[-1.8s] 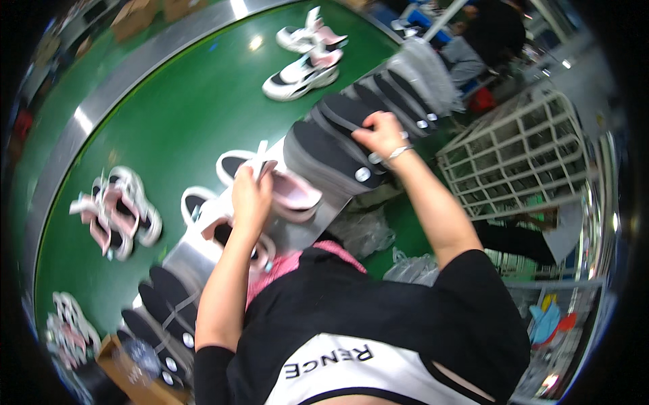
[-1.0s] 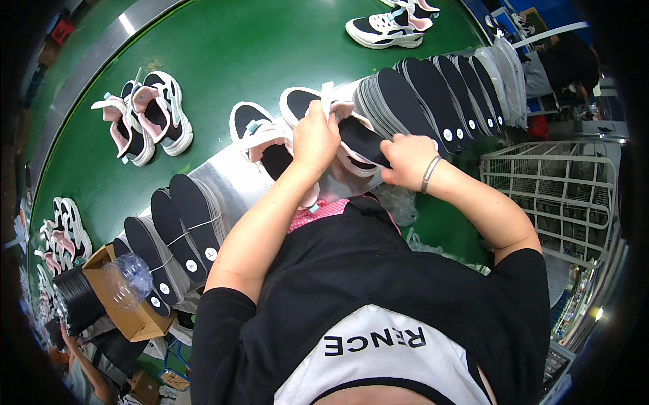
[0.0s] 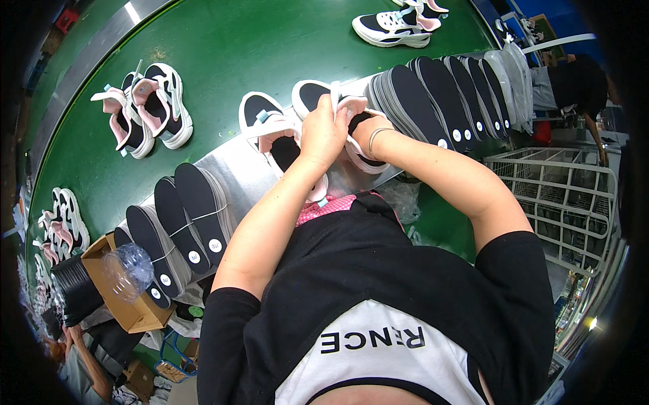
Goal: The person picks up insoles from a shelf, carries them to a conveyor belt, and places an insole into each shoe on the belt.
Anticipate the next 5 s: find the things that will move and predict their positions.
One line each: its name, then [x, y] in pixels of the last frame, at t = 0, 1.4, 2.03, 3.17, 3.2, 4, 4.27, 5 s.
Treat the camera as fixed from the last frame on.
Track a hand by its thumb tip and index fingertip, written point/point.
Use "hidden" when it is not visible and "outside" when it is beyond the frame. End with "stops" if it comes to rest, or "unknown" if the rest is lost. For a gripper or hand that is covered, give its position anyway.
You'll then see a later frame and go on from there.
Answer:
white, black and pink sneaker: [339, 124] [353, 130] [356, 129] [333, 129] [334, 129] [201, 75] stops
white, black and pink sneaker: [276, 140] [276, 140] [276, 140] [270, 137] [271, 136] [158, 96] stops
white, black and pink sneaker: [391, 28] [391, 28] [391, 28] [391, 28] [391, 28] [378, 30] [366, 34] [294, 51]
white, black and pink sneaker: outside outside outside outside outside outside outside [355, 14]
black insole: [357, 124] [372, 142] hidden [355, 142] [355, 142] [195, 73] stops
left hand: [343, 108]/[333, 107] [350, 94]/[349, 106] [296, 163]/[297, 150] [336, 161]/[294, 119] [338, 160]/[297, 117] [261, 112]/[247, 92] [294, 157]/[283, 138] [285, 109]/[257, 95]
right hand: [366, 147]/[362, 141] [365, 106]/[364, 101] [399, 147]/[396, 144] [379, 138]/[383, 125] [375, 145]/[379, 130] [421, 46]/[417, 33] [405, 44]/[405, 32] [326, 75]/[335, 65]

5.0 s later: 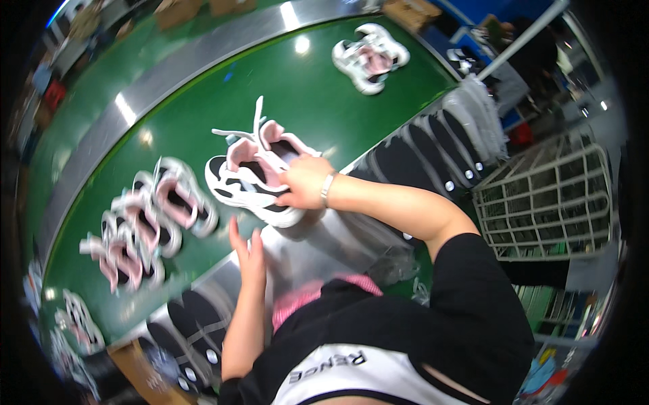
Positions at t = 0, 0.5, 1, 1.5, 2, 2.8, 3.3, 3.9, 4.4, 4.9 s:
white, black and pink sneaker: [251, 187] [270, 256] [272, 251] [269, 250] [273, 247] [278, 246] [280, 245] [280, 246] [283, 244] [283, 250]
white, black and pink sneaker: [287, 157] [294, 233] stops
black insole: hidden [365, 206] [367, 196] [282, 243] [287, 249] [295, 236] [303, 247] [296, 261] [295, 249] [299, 251]
left hand: [258, 234]/[233, 221] [270, 256]/[252, 245] [261, 233]/[258, 231] [271, 249]/[259, 232] [276, 249]/[264, 232] [279, 248]/[265, 230] [283, 249]/[271, 230] [281, 260]/[268, 244] [277, 234]/[280, 227] [277, 217]/[285, 219]
right hand: [283, 204]/[291, 188] [350, 251]/[350, 232] [375, 218]/[386, 207] [295, 262]/[297, 255] [313, 265]/[313, 260] [306, 256]/[306, 251] [330, 269]/[331, 262] [323, 273]/[318, 264] [308, 258]/[305, 249] [290, 223]/[288, 221]

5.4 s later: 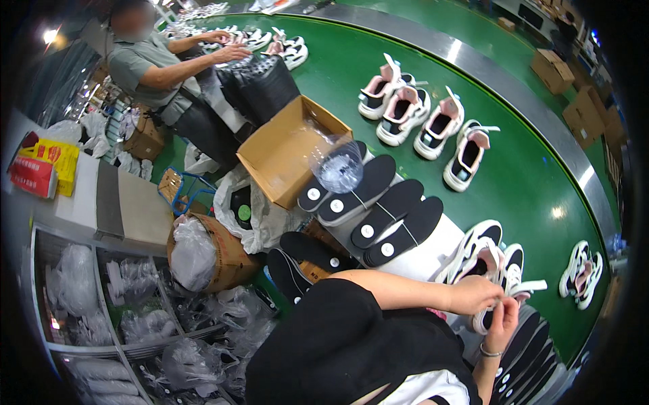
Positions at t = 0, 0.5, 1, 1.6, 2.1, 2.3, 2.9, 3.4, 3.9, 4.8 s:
white, black and pink sneaker: [469, 258] [469, 258] [469, 241] [480, 235] stops
white, black and pink sneaker: [506, 278] [502, 293] [497, 281] [485, 275] [477, 277] [477, 276] [478, 279] [479, 282] stops
black insole: [475, 269] [475, 269] [458, 251] [470, 247] stops
black insole: hidden hidden [524, 325] [530, 336] [467, 323] [482, 293] [481, 292] [483, 292] [481, 299] [478, 302]
left hand: [492, 299]/[501, 288] [352, 156]/[339, 135] [441, 297]/[442, 292] [496, 276]/[503, 258] [492, 276]/[492, 265] [492, 271]/[490, 262] [492, 274]/[491, 266] [493, 277]/[491, 267] stops
right hand: [499, 304]/[500, 301] [488, 334]/[499, 326] [496, 336]/[509, 327] [513, 347]/[521, 354] [474, 313]/[474, 316] [471, 310]/[479, 308] [471, 302]/[473, 303] [468, 310]/[467, 303] [466, 324]/[467, 321] [456, 333]/[461, 326]

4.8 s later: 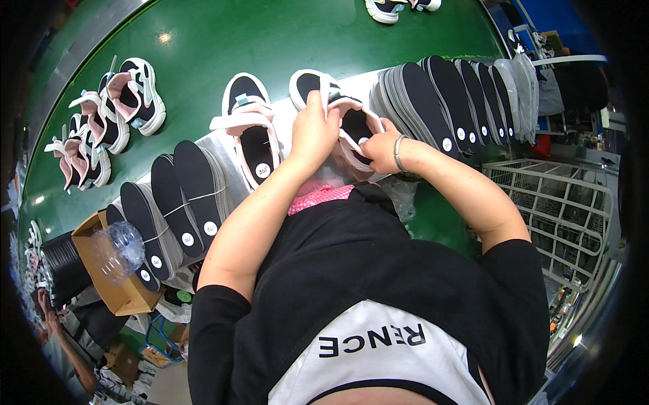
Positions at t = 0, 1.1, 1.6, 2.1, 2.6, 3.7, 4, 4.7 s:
white, black and pink sneaker: [250, 129] [256, 115] [198, 47] [171, 64] stops
white, black and pink sneaker: [335, 118] [314, 114] [251, 51] [218, 62] stops
white, black and pink sneaker: outside outside outside outside outside outside [308, 96] [353, 114]
white, black and pink sneaker: [383, 9] [383, 9] [383, 9] [383, 9] [383, 9] [355, 35] [342, 94] [358, 93]
black insole: [258, 152] [268, 128] [199, 49] [168, 62] stops
black insole: [356, 128] [329, 135] [252, 55] [215, 58] stops
left hand: [335, 108]/[324, 102] [326, 153]/[302, 112] [237, 54]/[222, 32] [296, 140]/[289, 123] [294, 146]/[286, 129] [296, 126]/[284, 112] [319, 131]/[280, 111] [313, 95]/[303, 89]
right hand: [374, 172]/[371, 160] [326, 180]/[327, 172] [355, 134]/[346, 113] [408, 27]/[404, 20] [400, 14]/[399, 10] [336, 47]/[336, 37] [351, 157]/[347, 144] [421, 115]/[432, 106]

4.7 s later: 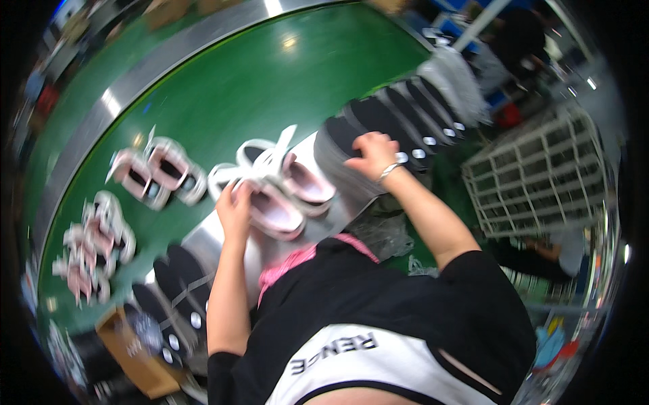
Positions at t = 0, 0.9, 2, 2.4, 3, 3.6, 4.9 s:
white, black and pink sneaker: [256, 200] [249, 192] [256, 201] [255, 200] [255, 200] [264, 201] [243, 198]
black insole: [350, 142] [262, 198] [270, 195] [270, 194] [279, 202] [281, 207] [250, 210]
left hand: [245, 186]/[239, 182] [250, 183]/[243, 182] [258, 207]/[249, 188] [258, 205]/[249, 188] [260, 201]/[258, 187] [247, 178]/[257, 184] [252, 203]/[226, 176]
right hand: [350, 162]/[359, 148] [269, 219]/[272, 212] [273, 218]/[264, 207] [277, 215]/[262, 201] [305, 223]/[304, 218] [269, 189]/[259, 184] [347, 160]/[349, 149]

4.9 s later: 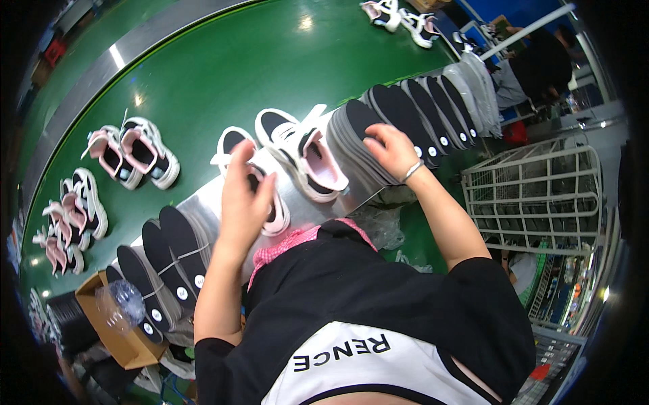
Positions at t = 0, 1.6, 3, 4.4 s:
white, black and pink sneaker: [301, 154] [302, 159] [312, 154] [315, 157]
black insole: [367, 127] [320, 158] [329, 156] [322, 166]
left hand: [264, 176]/[241, 142] [308, 143]/[300, 142] [316, 131]/[315, 137] [261, 172]/[261, 162]
right hand: [367, 145]/[370, 134] [326, 174]/[332, 171] [350, 188]/[347, 181] [354, 159]/[351, 157]

